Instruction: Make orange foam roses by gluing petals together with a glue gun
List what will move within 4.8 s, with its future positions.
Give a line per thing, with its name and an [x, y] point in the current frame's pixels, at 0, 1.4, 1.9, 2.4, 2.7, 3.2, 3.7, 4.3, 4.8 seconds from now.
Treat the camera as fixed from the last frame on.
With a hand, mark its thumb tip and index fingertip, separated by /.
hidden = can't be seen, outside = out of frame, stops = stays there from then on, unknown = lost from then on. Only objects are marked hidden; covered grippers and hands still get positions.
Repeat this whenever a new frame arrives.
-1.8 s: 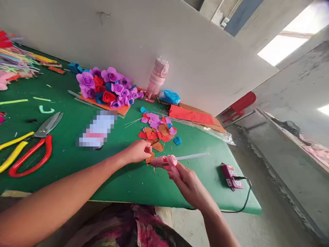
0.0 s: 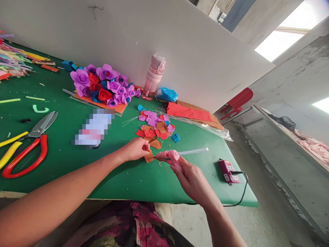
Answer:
pink hot glue gun: [171, 158] [189, 152] stops
orange foam petal (rose core): [149, 157] [150, 127] [160, 123] [158, 123] [158, 122] [156, 122] [156, 123] [154, 123] [153, 123]
left hand: [147, 153]/[146, 154] [149, 120]/[143, 122] [145, 123]/[145, 125] [153, 129]/[148, 134] [153, 130]/[147, 135] [153, 131]/[148, 135] [153, 132]/[148, 135] [152, 131]/[148, 135] [148, 125]/[147, 126]
right hand: [174, 165]/[169, 162] [153, 122]/[152, 131] [164, 122]/[161, 130] [162, 122]/[160, 131] [162, 121]/[160, 131] [161, 121]/[158, 128] [157, 122]/[153, 123] [149, 127]/[149, 122] [149, 127]/[150, 122]

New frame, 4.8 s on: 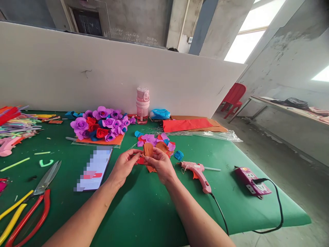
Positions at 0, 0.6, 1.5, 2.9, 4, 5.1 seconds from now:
orange foam petal (rose core): [149, 150] [146, 151] [142, 150] [142, 151] [140, 152] [139, 151]
right hand: [145, 157]/[147, 149] [144, 159]/[147, 152] [143, 159]/[145, 158] [143, 157]/[146, 157] [144, 158]/[147, 155] [142, 159]/[142, 161]

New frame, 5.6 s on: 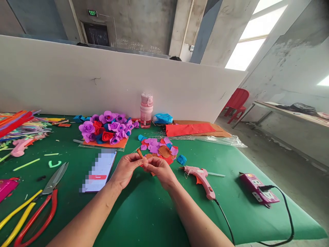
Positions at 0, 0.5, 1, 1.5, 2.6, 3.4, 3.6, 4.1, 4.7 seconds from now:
pink hot glue gun: [200, 174] [200, 174] [200, 174] [200, 174] [200, 174] [200, 174] [200, 174] [200, 174] [195, 171]
orange foam petal (rose core): [140, 154] [141, 154] [144, 152] [144, 151] [142, 147] [149, 159] [142, 154] [148, 158] hidden
orange foam petal: hidden hidden hidden hidden [164, 152] [157, 164] [154, 163] [154, 175] [151, 185]
left hand: [147, 160]/[145, 163] [149, 162]/[139, 165] [148, 160]/[147, 165] [148, 157]/[146, 159] [145, 154]/[143, 156] [156, 173]/[152, 171] [153, 166]/[148, 165] [155, 172]/[150, 171] [153, 181]/[151, 181]
right hand: [143, 164]/[145, 166] [142, 167]/[142, 168] [145, 163]/[145, 167] [149, 156]/[149, 152] [167, 151]/[166, 155] [151, 176]/[154, 169] [154, 168]/[158, 165] [151, 175]/[155, 173] [195, 175]/[194, 177]

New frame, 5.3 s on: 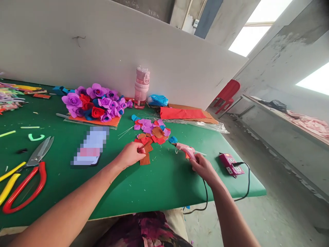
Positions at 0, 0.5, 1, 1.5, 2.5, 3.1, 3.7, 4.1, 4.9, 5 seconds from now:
pink hot glue gun: [188, 152] [180, 153] [165, 159] [163, 159] hidden [166, 155] stops
right hand: [189, 159]/[192, 160] [180, 158]/[174, 159] [167, 165]/[161, 155] [165, 166]/[160, 162] unknown

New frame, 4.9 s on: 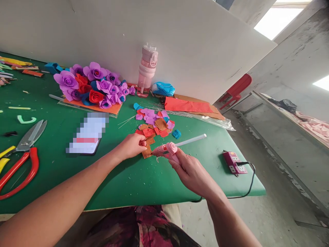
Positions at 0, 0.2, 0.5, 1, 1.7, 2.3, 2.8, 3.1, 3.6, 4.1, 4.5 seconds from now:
pink hot glue gun: [168, 150] [169, 150] [166, 152] [170, 149] [184, 148] [194, 148] [197, 150] stops
orange foam petal (rose core): hidden hidden hidden hidden hidden [132, 113] [138, 122] [135, 115] [142, 113] [143, 115] [148, 120]
orange foam petal: [147, 152] [147, 152] [146, 152] [146, 152] [147, 152] [141, 129] [140, 136] [142, 130] [155, 120] [156, 120] [154, 122]
left hand: [144, 149]/[142, 149] [144, 149]/[142, 150] [144, 148]/[142, 149] [144, 148]/[142, 149] [145, 148]/[142, 149] [141, 127]/[134, 127] [141, 134]/[137, 134] [138, 125]/[137, 125] [141, 122]/[136, 123] [147, 128]/[141, 128] [151, 133]/[146, 132]

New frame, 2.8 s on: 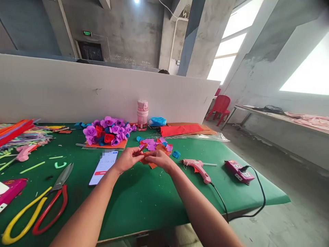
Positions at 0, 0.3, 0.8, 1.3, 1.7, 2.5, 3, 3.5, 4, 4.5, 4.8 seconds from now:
orange foam petal (rose core): [142, 148] [140, 144] [144, 141] [145, 143] [150, 145] [148, 146] [149, 146] [151, 146] [151, 145] hidden hidden
orange foam petal: [145, 158] [146, 154] [155, 145] [156, 144] [154, 146] [153, 146] [154, 146] [155, 147] [155, 146] [153, 147] [151, 146]
left hand: [146, 157]/[143, 158] [143, 151]/[143, 151] [145, 148]/[141, 150] [150, 151]/[146, 153] [153, 155]/[150, 155] stops
right hand: [145, 159]/[142, 163] [149, 152]/[153, 158] [158, 144]/[160, 152] [159, 144]/[162, 152] [157, 145]/[160, 153] [156, 145]/[156, 153] [155, 145]/[157, 154] [158, 145]/[157, 153] [158, 145]/[158, 153] [156, 145]/[155, 153] [155, 145]/[151, 151]

